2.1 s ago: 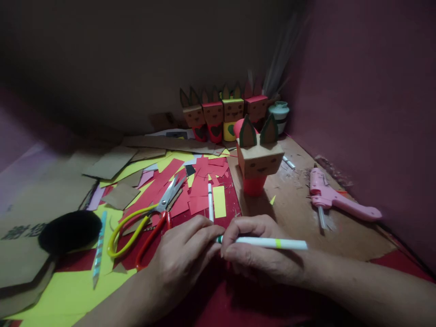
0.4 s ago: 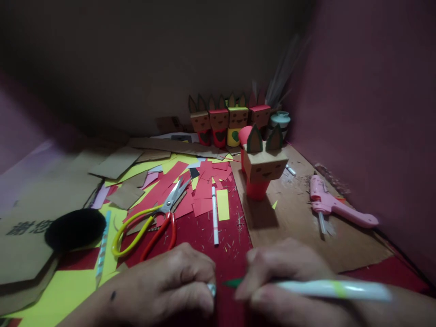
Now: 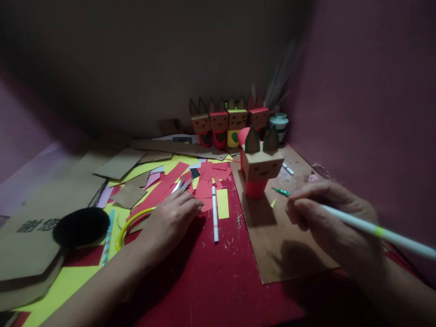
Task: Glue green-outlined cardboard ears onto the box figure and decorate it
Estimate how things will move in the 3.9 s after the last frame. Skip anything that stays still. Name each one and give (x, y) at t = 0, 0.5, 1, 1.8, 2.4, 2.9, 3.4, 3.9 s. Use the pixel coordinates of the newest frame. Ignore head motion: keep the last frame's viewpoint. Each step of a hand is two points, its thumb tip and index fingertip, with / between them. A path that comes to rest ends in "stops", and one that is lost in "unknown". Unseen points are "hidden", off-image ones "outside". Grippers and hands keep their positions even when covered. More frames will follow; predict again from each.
cardboard animal figure with red body and green-outlined ears: (260, 167) (260, 167) (262, 167) (249, 150) (255, 152) (256, 154) (255, 152) (210, 163)
white brush pen with green tip: (354, 223) (304, 179) (296, 188) (345, 199) (331, 203) (335, 204) (334, 204) outside
small white pen cap: (206, 248) (201, 220) (198, 201) stops
left hand: (200, 207)/(203, 215) (237, 199)/(236, 184) (269, 196)/(263, 179) (269, 185)/(261, 170) (279, 188)/(266, 171) (277, 194)/(268, 176) (272, 194)/(266, 175) (240, 208)/(235, 183)
right hand: (291, 200)/(292, 201) (280, 180)/(281, 168) (271, 188)/(272, 172) (291, 179)/(297, 169) (277, 185)/(284, 178) (281, 185)/(284, 182) (281, 187)/(283, 180) (277, 175)/(281, 157)

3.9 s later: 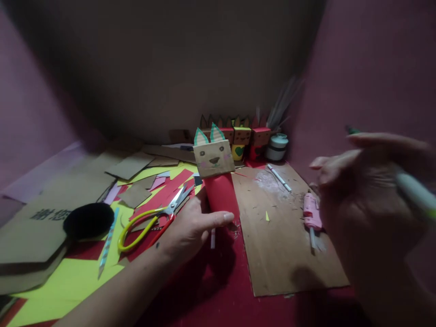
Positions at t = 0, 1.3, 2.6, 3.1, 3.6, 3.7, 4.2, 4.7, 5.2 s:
cardboard animal figure with red body and green-outlined ears: (216, 173) (194, 165) (218, 186) (218, 188) (223, 191) stops
white brush pen with green tip: (405, 184) outside (318, 233) (292, 239) (292, 248) (293, 251) (291, 249) (283, 246) (278, 246)
left hand: (239, 215)/(236, 192) (220, 201)/(214, 188) (241, 225)/(238, 199) (242, 226)/(241, 196) (243, 231)/(238, 203) (243, 232)/(239, 203) (241, 232)/(238, 202) (248, 223)/(241, 201) (248, 225)/(243, 211)
right hand: (271, 187)/(276, 173) outside (263, 211)/(268, 208) (244, 214)/(245, 208) (244, 219)/(249, 217) (245, 221)/(248, 219) (244, 219)/(246, 218) (241, 219)/(242, 215) (237, 222)/(239, 215)

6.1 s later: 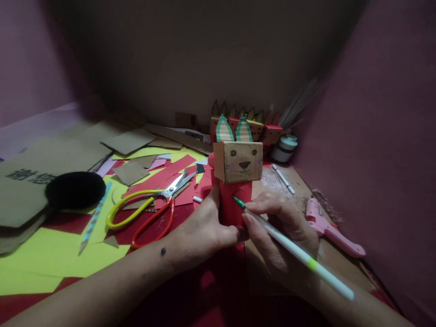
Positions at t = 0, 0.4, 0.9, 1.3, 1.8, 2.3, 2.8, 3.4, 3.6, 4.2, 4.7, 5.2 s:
white brush pen with green tip: (293, 247) (296, 253) (301, 257) (305, 259) (308, 260) (313, 261) (319, 264) (313, 240) (310, 237) stops
left hand: (263, 235)/(261, 195) (255, 235)/(257, 186) (249, 235)/(252, 195) (251, 235)/(252, 197) (252, 235)/(250, 197) (260, 235)/(249, 198) (261, 231)/(248, 200) (258, 231)/(246, 191) (255, 232)/(247, 197) stops
right hand: (245, 217)/(248, 213) (248, 221)/(247, 222) (251, 221)/(252, 228) (251, 222)/(254, 231) (253, 228)/(256, 237) (255, 230)/(257, 237) (258, 228)/(263, 242) (261, 210)/(267, 211) (260, 209)/(265, 210) (260, 208)/(266, 208) (261, 205)/(270, 204) (264, 203)/(270, 203)

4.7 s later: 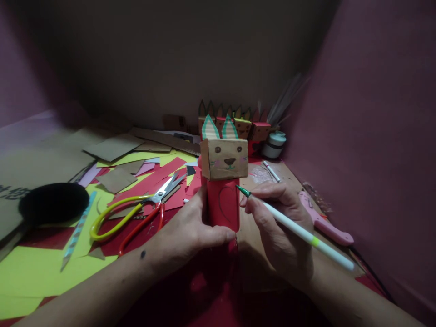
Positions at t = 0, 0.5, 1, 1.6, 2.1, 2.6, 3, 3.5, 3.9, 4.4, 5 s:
cardboard animal figure with red body and green-outlined ears: (224, 176) (224, 176) (223, 176) (221, 177) (220, 175) (216, 175) stops
white brush pen with green tip: (295, 227) (296, 226) (295, 224) (292, 224) (293, 225) (294, 227) (294, 232) (295, 238) (296, 243) (296, 246) (294, 249)
left hand: (241, 231)/(235, 194) (241, 230)/(236, 193) (245, 228)/(240, 192) (244, 231)/(235, 188) (248, 227)/(235, 190) (244, 226)/(232, 194) (238, 225)/(233, 207) (236, 230)/(232, 204) (238, 228)/(235, 201) (240, 231)/(232, 197) (238, 229)/(229, 194)
right hand: (247, 201)/(255, 199) (250, 199)/(255, 198) (252, 198)/(256, 199) (250, 200)/(257, 203) (250, 201)/(257, 206) (251, 205)/(259, 211) (250, 210)/(253, 214) (252, 218)/(254, 222) (252, 221)/(252, 227) (251, 224)/(251, 229) (247, 231)/(251, 234)

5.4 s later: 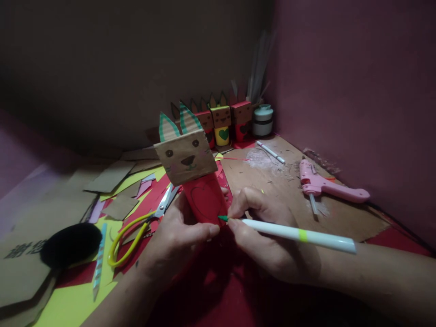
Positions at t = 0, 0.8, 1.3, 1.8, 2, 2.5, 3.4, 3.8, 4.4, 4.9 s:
white brush pen with green tip: (286, 232) (281, 243) (287, 243) (293, 232) (293, 227) (292, 224) (289, 231) (289, 234) (291, 218) (287, 218)
right hand: (235, 224)/(240, 228) (226, 229)/(235, 235) (233, 225)/(236, 231) (239, 221)/(244, 232) (238, 214)/(245, 224) (238, 211)/(245, 220) (237, 220)/(241, 229) (232, 225)/(237, 230) (237, 212)/(246, 218) (233, 212)/(240, 216)

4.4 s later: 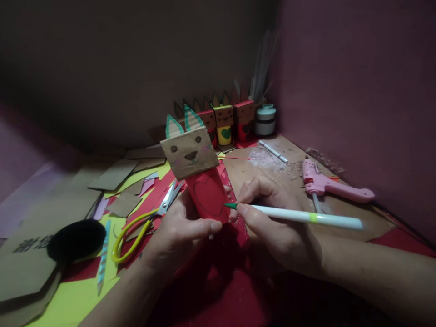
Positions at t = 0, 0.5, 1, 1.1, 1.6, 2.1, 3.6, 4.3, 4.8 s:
cardboard animal figure with red body and green-outlined ears: (196, 173) (198, 174) (197, 173) (197, 173) (197, 174) (198, 174) (201, 168) (203, 172) (205, 175)
white brush pen with green tip: (294, 215) (291, 215) (292, 221) (293, 222) (290, 230) (290, 230) (302, 194) (291, 206) (283, 206)
left hand: (229, 223)/(222, 193) (230, 225)/(224, 192) (231, 227)/(222, 190) (232, 225)/(222, 189) (230, 222)/(221, 189) (229, 221)/(223, 191) (218, 226)/(220, 194) (221, 221)/(223, 192) (228, 221)/(229, 199)
right hand: (240, 209)/(249, 214) (236, 210)/(243, 213) (239, 214)/(247, 221) (239, 216)/(247, 221) (240, 220)/(241, 225) (240, 220)/(239, 225) (246, 194)/(251, 200) (237, 201)/(247, 211) (232, 193)/(240, 195)

